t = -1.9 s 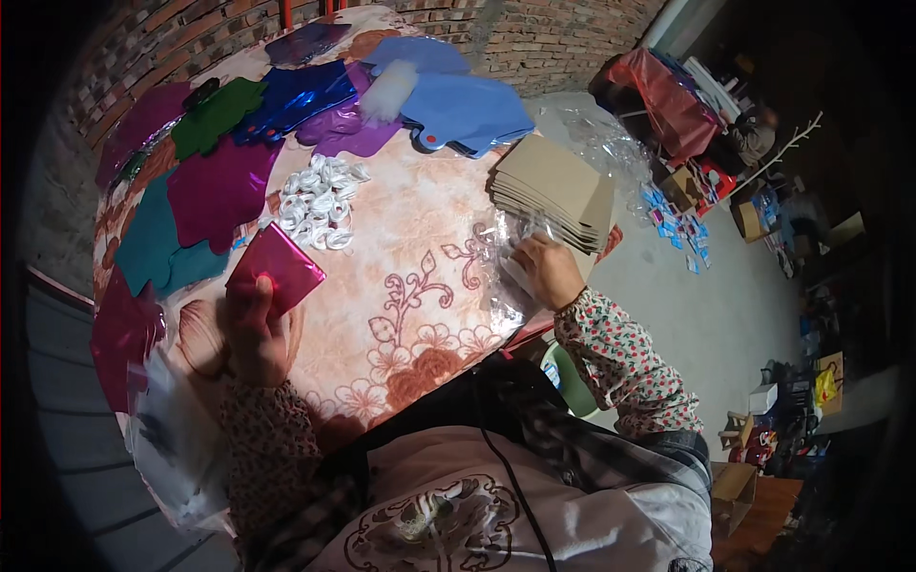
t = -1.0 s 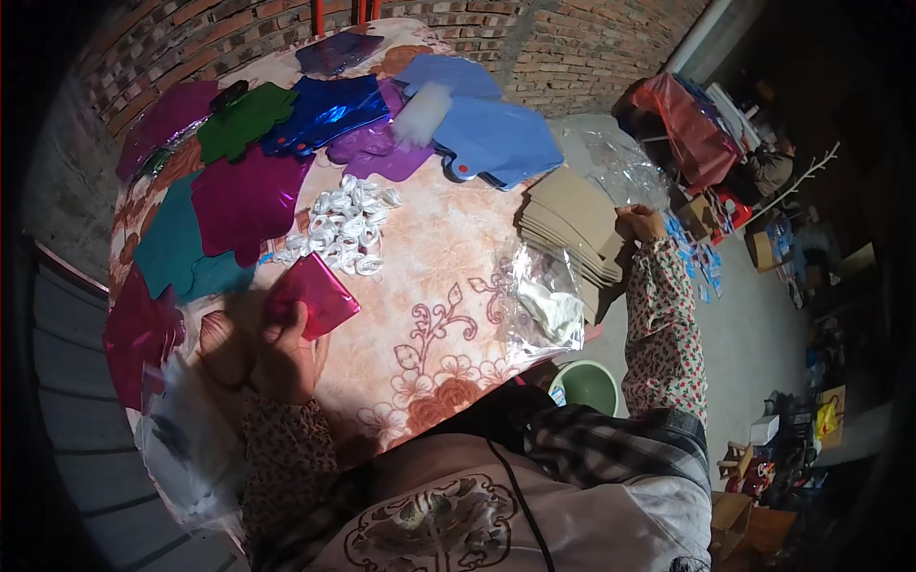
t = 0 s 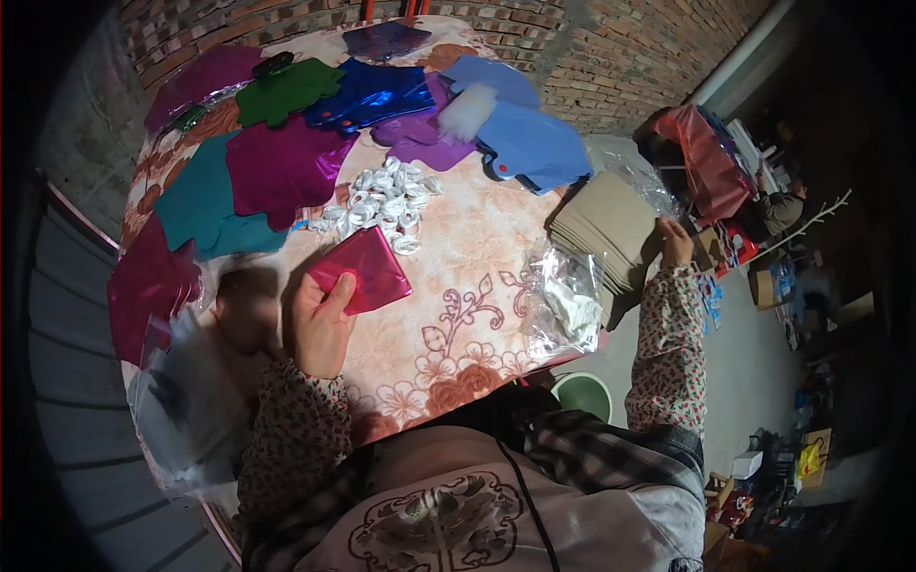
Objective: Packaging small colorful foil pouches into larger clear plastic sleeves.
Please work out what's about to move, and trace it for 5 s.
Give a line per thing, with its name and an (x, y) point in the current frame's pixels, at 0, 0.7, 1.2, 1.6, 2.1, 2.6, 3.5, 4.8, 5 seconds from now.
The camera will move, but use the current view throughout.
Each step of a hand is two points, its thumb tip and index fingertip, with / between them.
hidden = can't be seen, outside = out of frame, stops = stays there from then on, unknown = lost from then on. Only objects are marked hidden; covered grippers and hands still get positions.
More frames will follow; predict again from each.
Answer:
folded pink foil pouch: (362, 272) (378, 284) (369, 271) (373, 273) (364, 276) (363, 277) (363, 296) (347, 311) (353, 291)
brown backing card with blue flap: (620, 213) (616, 199) (425, 214) (367, 263) (360, 260) (356, 258) (359, 276) (335, 301) (340, 290)
left hand: (346, 274)/(346, 256) (366, 284)/(368, 271) (353, 274)/(358, 265) (358, 273)/(359, 259) (363, 273)/(361, 263) (365, 274)/(357, 261) (349, 265)/(350, 252) (330, 256)/(334, 266) (331, 269)/(335, 265)
right hand: (661, 219)/(660, 217) (662, 202)/(661, 201) (492, 165)/(489, 163) (427, 227)/(389, 231) (394, 262)/(375, 245) (389, 265)/(378, 252) (381, 276)/(370, 261) (363, 280)/(357, 279) (372, 269)/(367, 265)

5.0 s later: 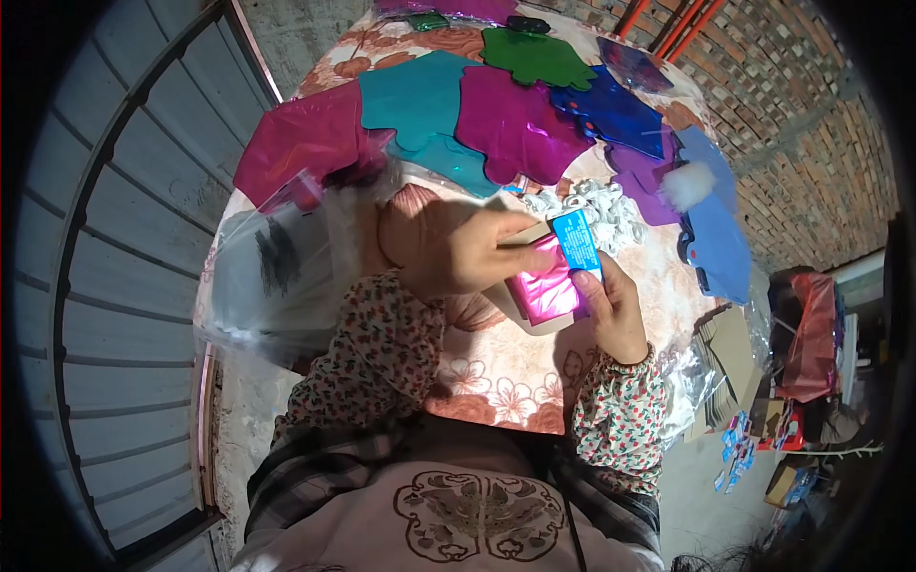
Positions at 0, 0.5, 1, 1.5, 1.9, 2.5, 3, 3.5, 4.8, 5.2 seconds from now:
folded pink foil pouch: (548, 283) (562, 307) (558, 312) (584, 280) (564, 287) (562, 289) (558, 290) (551, 297) (531, 319) (541, 321)
brown backing card with blue flap: (541, 276) (540, 317) (540, 322) (560, 288) (551, 298) (552, 298) (551, 297) (545, 297) (517, 327) (522, 329)
small white ribbon coil: hidden hidden hidden (556, 257) (531, 291) (520, 293) (516, 296) hidden hidden hidden
left hand: (550, 254)/(549, 251) (544, 314)/(553, 294) (522, 201)/(527, 188) (537, 234)/(547, 224) (511, 293)/(522, 287) (527, 301)/(518, 293) (533, 300)/(528, 289) (549, 293)/(557, 286) (539, 288)/(542, 271) (548, 317)/(550, 286)
right hand: (575, 275)/(566, 267) (585, 304)/(575, 289) (580, 302)/(574, 297) (608, 278)/(593, 273) (596, 281)/(578, 278) (592, 281)/(578, 277) (590, 285)/(575, 275) (577, 291)/(564, 282) (554, 310)/(545, 298) (547, 322)/(542, 311)

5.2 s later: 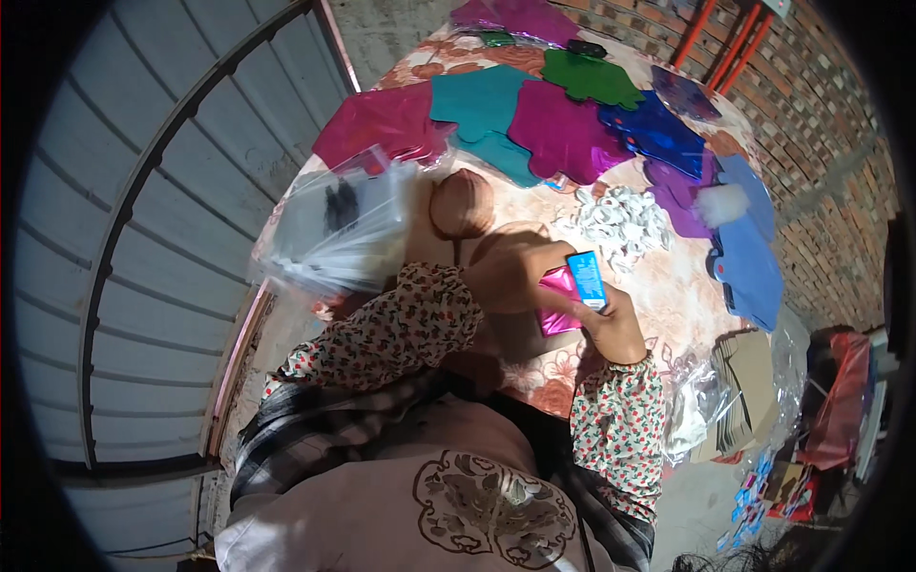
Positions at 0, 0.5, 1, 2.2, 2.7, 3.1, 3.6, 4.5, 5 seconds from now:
folded pink foil pouch: (561, 300) (579, 282) (577, 276) (555, 266) (583, 307) (604, 326) (604, 330) (610, 335) (609, 336)
brown backing card with blue flap: (542, 305) (560, 283) (563, 278) (542, 264) (568, 303) (590, 318) (589, 320) (596, 322) (596, 324)
left hand: (566, 294)/(572, 266) (503, 318)/(507, 278) (480, 337)/(486, 313) (464, 323)/(471, 315) (463, 335)/(469, 330) (440, 324)/(442, 317) (385, 218)/(373, 185) (367, 235)/(371, 193) (348, 206)/(358, 177)
right hand: (568, 305)/(565, 294) (588, 291)/(587, 289) (589, 284)/(589, 283) (566, 281)/(567, 277) (592, 320)/(593, 325) (611, 337)/(613, 346) (610, 341)/(612, 360) stops

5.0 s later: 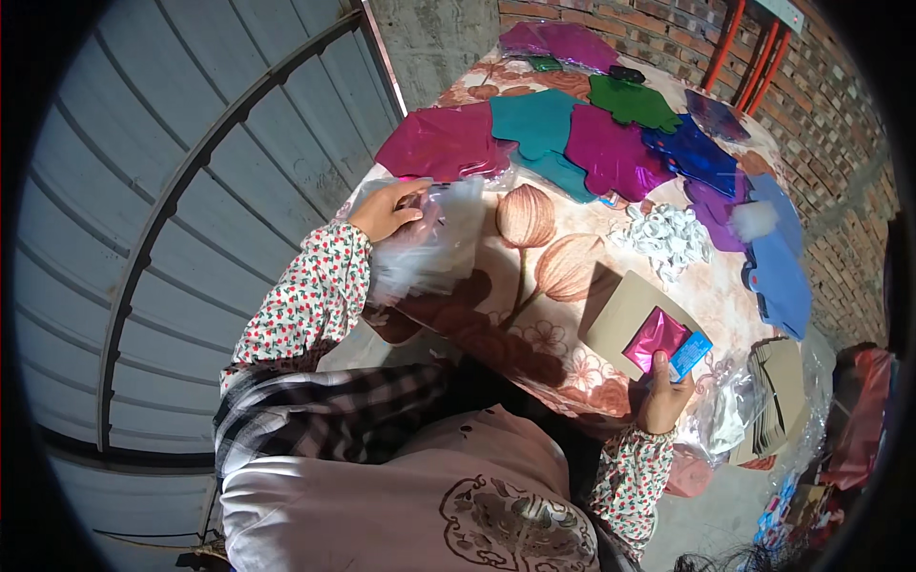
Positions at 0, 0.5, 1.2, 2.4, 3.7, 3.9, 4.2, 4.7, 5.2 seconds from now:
folded pink foil pouch: (657, 342) (655, 341) (689, 346) (665, 381) (628, 356) (635, 355) (636, 357) (634, 364) (626, 365)
brown backing card with blue flap: (646, 330) (645, 329) (680, 331) (649, 378) (616, 358) (621, 357) (621, 358) (622, 363) (612, 368)
clear plastic sleeve: (422, 232) (418, 234) (482, 283) (548, 358) (565, 369) (566, 366) (569, 364) (572, 373) (571, 386)
left hand: (413, 214)/(423, 187) (394, 241)/(427, 198) (490, 273)/(489, 271) (588, 357)/(582, 350) (599, 362)/(629, 333) (593, 359)/(628, 329) (603, 346)/(635, 319) (598, 352)/(608, 339) (591, 355)/(597, 346)
right hand: (661, 352)/(662, 368) (661, 353)/(662, 367) (689, 354)/(688, 363) (675, 392)/(675, 395) (640, 363)/(643, 347) (645, 361)/(645, 349) (644, 365)/(643, 351) (646, 371)/(643, 356) (637, 370)/(637, 360)

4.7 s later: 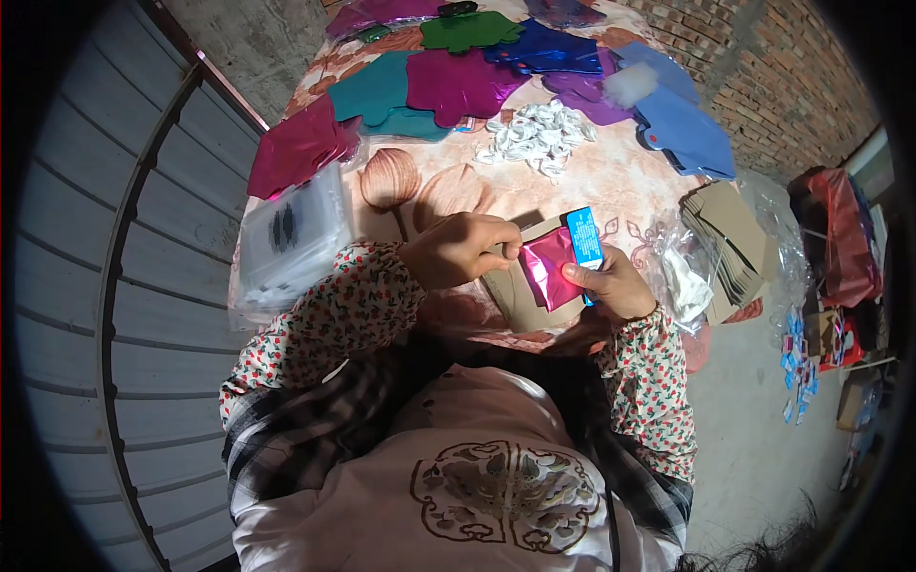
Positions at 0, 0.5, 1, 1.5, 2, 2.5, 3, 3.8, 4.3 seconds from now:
folded pink foil pouch: (551, 267) (547, 271) (544, 272) (539, 274) (536, 285) (527, 269) (511, 284) (545, 198) (515, 184)
brown backing card with blue flap: (538, 272) (533, 281) (533, 286) (530, 289) (526, 290) (517, 279) (500, 288) (523, 184) (498, 170)
clear plastic sleeve: (490, 302) (498, 315) (503, 322) (504, 328) (500, 326) (490, 311) (481, 309) (497, 152) (478, 142)
left hand: (505, 271)/(509, 254) (502, 277)/(503, 266) (503, 286)/(501, 281) (522, 302)/(518, 293) (524, 286)/(520, 268) (518, 276)/(515, 256) (530, 254)/(518, 235) (510, 191)/(505, 167) (506, 200)/(507, 176)
right hand: (566, 268)/(558, 256) (559, 272)/(557, 263) (556, 270)/(557, 255) (550, 273)/(551, 255) (539, 281)/(535, 267) (537, 269)/(534, 257) (525, 272)/(522, 262) (564, 216)/(563, 212) (543, 209)/(540, 202)

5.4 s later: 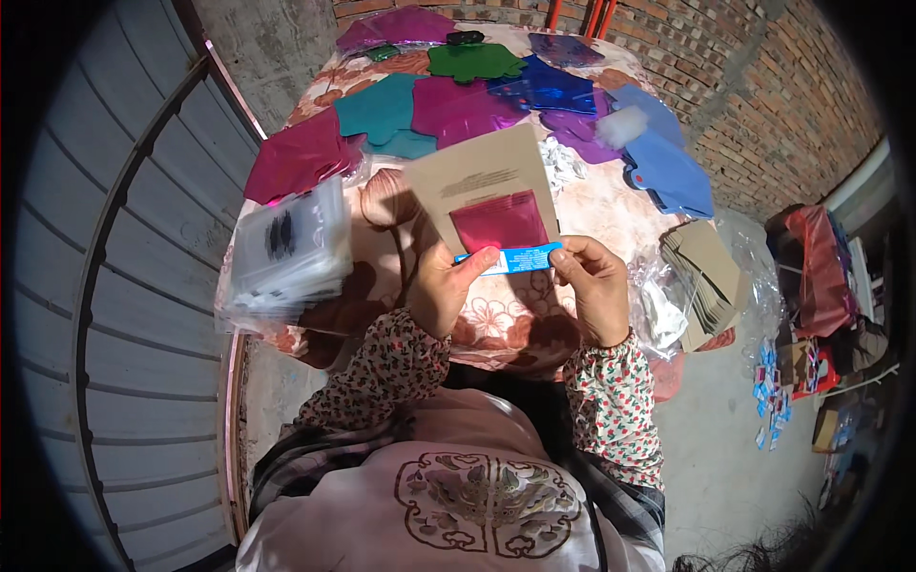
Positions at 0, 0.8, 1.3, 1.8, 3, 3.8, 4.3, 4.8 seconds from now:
folded pink foil pouch: (499, 226) (508, 222) (512, 216) (509, 216) (491, 183) (442, 141) (400, 124) (499, 167)
brown backing card with blue flap: (487, 199) (497, 202) (502, 199) (504, 200) (489, 166) (439, 130) (398, 115) (496, 150)
clear plastic sleeve: (482, 183) (494, 186) (499, 187) (502, 190) (488, 158) (437, 125) (394, 110) (496, 143)
left hand: (492, 252)/(494, 233) (481, 253)/(497, 268) (480, 247)/(495, 262) (473, 246)/(493, 258) (467, 211)/(475, 219) (424, 167)/(433, 170) (396, 159)/(404, 160) (472, 193)/(483, 194)
right hand: (554, 253)/(549, 245) (562, 242)/(556, 245) (563, 240)/(557, 250) (562, 244)/(556, 252) (568, 250)/(575, 236) (648, 304)/(652, 294) (653, 307)/(659, 304) (654, 305)/(654, 298)

